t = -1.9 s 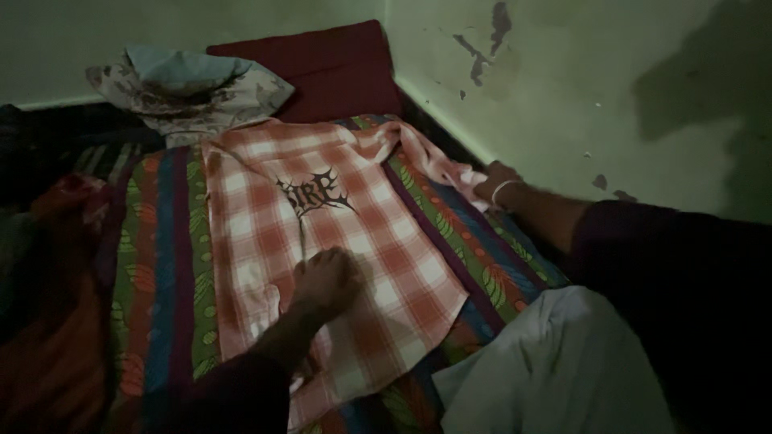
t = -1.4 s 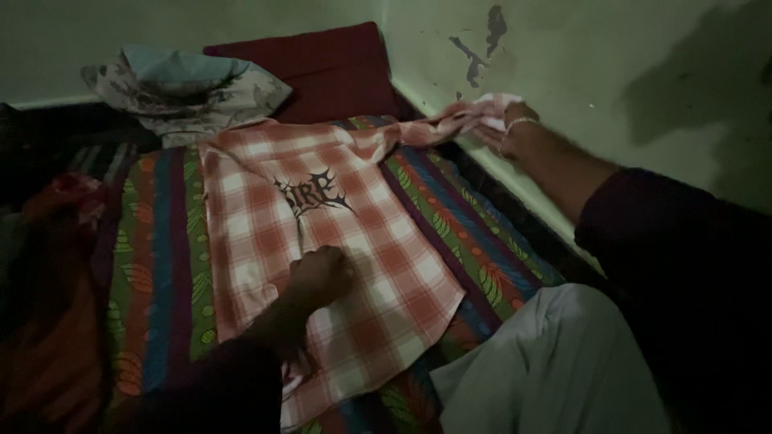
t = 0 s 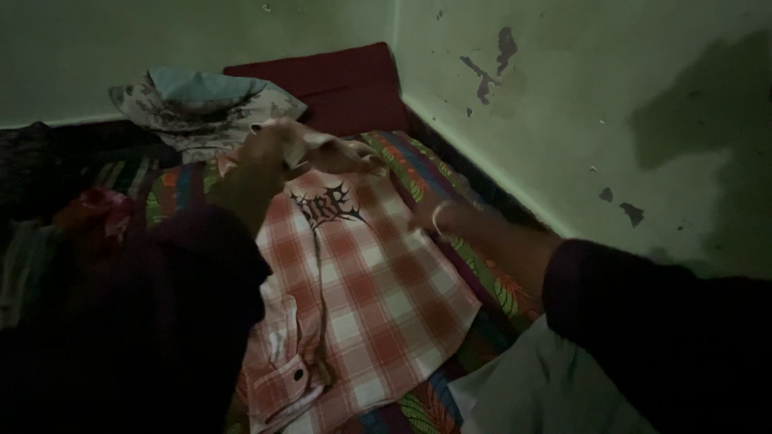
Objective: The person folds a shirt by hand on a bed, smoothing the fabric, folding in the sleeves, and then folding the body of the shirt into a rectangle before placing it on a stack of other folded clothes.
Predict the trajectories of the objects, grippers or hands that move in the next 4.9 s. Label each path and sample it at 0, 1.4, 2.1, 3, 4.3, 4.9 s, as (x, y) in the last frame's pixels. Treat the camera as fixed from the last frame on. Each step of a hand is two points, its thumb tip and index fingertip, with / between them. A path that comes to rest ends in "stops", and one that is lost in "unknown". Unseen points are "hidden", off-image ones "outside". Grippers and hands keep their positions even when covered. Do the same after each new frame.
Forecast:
orange and white plaid shirt: (344, 271) (315, 260) (306, 258) (299, 265) (297, 247) (298, 246)
left hand: (304, 151)/(288, 146) (175, 126)/(149, 82) (123, 140)/(92, 109) (320, 222)/(325, 210) (283, 269)/(293, 288) (291, 280)/(297, 281)
right hand: (409, 222)/(417, 221) (333, 260)/(330, 222) (305, 291)/(315, 256) (345, 211)/(329, 237) (340, 255)/(343, 267) (327, 263)/(349, 265)

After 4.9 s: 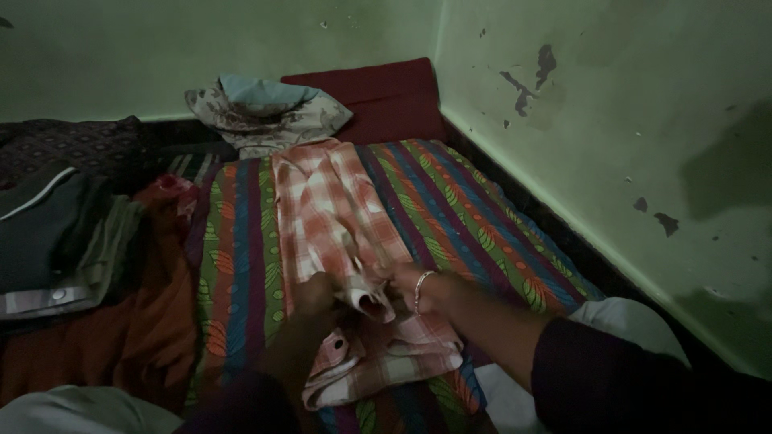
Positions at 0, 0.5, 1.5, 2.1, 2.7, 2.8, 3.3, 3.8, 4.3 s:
left hand: (336, 279)/(341, 280) (353, 311)/(337, 292) (354, 304)/(344, 296) (340, 306)/(334, 291) (354, 301)/(335, 290) (348, 304)/(339, 291) (343, 304)/(342, 286) (325, 274)/(318, 249) (331, 268)/(323, 243)
right hand: (370, 265)/(389, 270) (360, 279)/(372, 277) (364, 281)/(356, 275) (380, 292)/(389, 272) (387, 280)/(391, 271) (385, 278)/(390, 272) (353, 275)/(347, 252) (360, 261)/(351, 244) (339, 261)/(337, 235)

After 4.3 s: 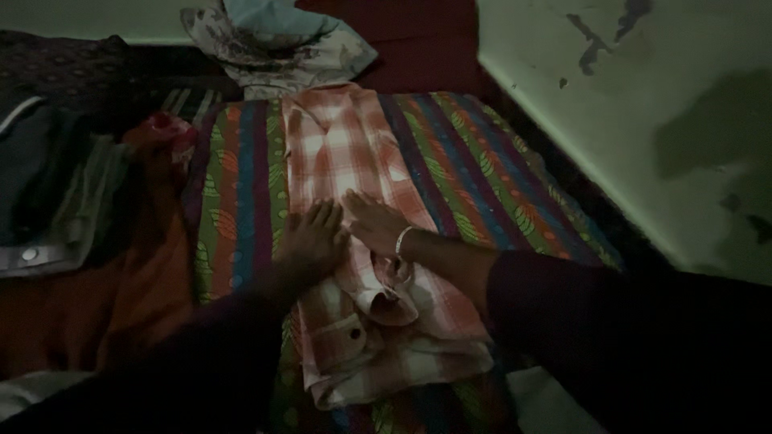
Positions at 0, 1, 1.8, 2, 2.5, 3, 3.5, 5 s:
left hand: (344, 235)/(335, 206) (343, 210)/(330, 182) (345, 194)/(328, 166) (344, 197)/(325, 170) (336, 216)/(324, 188) (358, 269)/(336, 230) (374, 291)/(363, 260) (383, 322)/(376, 299)
right hand: (351, 228)/(350, 197) (345, 202)/(342, 172) (340, 183)/(338, 158) (353, 183)/(339, 165) (339, 194)/(343, 165) (352, 253)/(343, 228) (379, 262)/(382, 231) (409, 314)/(411, 300)

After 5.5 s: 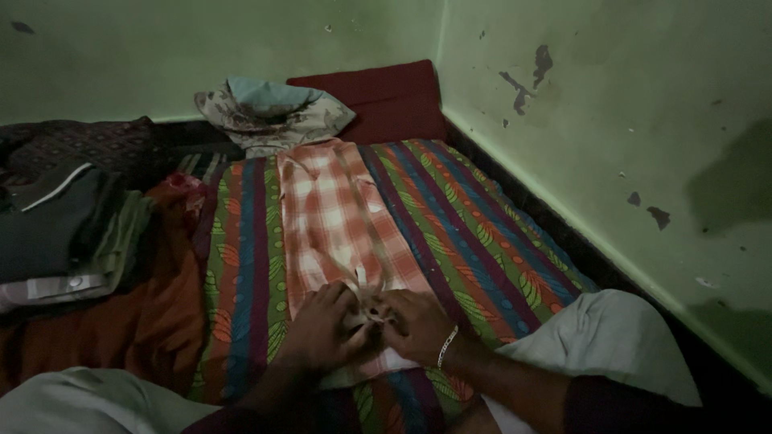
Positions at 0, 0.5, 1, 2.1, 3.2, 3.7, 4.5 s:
left hand: (370, 333)/(360, 302) (367, 316)/(356, 299) (341, 291)/(332, 283) (332, 288)/(327, 263) (361, 294)/(336, 270) (367, 316)/(348, 279) (382, 283)/(375, 266)
right hand: (385, 324)/(371, 293) (379, 293)/(374, 279) (370, 273)/(370, 267) (364, 265)/(366, 240) (372, 284)/(379, 255) (392, 309)/(397, 276) (396, 267)/(386, 243)

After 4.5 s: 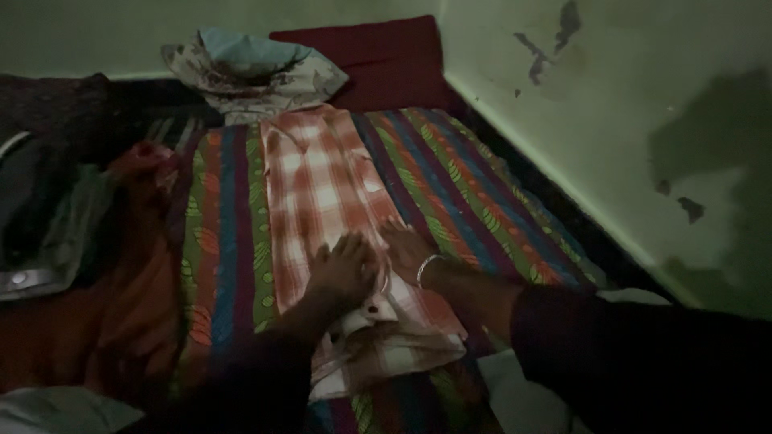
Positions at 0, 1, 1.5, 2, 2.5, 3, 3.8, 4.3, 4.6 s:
left hand: (372, 269)/(365, 249) (367, 248)/(363, 236) (327, 213)/(311, 183) (327, 211)/(307, 184) (341, 240)/(313, 216) (336, 275)/(317, 251) (326, 280)/(286, 267) (325, 302)/(288, 294) (320, 301)/(301, 287)
right hand: (387, 249)/(377, 224) (363, 214)/(363, 200) (350, 185)/(352, 168) (331, 184)/(349, 160) (346, 233)/(351, 213) (363, 277)/(370, 240) (380, 309)/(383, 268) (377, 369)/(380, 265) (365, 347)/(348, 274)

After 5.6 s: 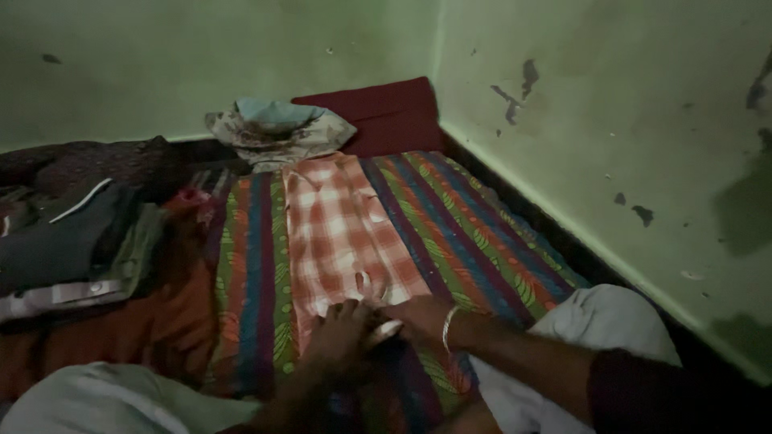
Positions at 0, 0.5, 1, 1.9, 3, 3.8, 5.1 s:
orange and white plaid shirt: (352, 253) (351, 245) (349, 244) (354, 264) (363, 283) stops
left hand: (381, 373)/(366, 302) (371, 313)/(361, 310) (360, 332)/(353, 312) (340, 327)/(359, 320) (381, 316)/(375, 299) (384, 304)/(358, 305) (309, 274)/(312, 293)
right hand: (401, 334)/(378, 315) (394, 328)/(380, 308) (384, 305)/(379, 304) (406, 324)/(419, 327) (405, 304)/(378, 272) (400, 304)/(373, 281) (397, 304)/(402, 303)

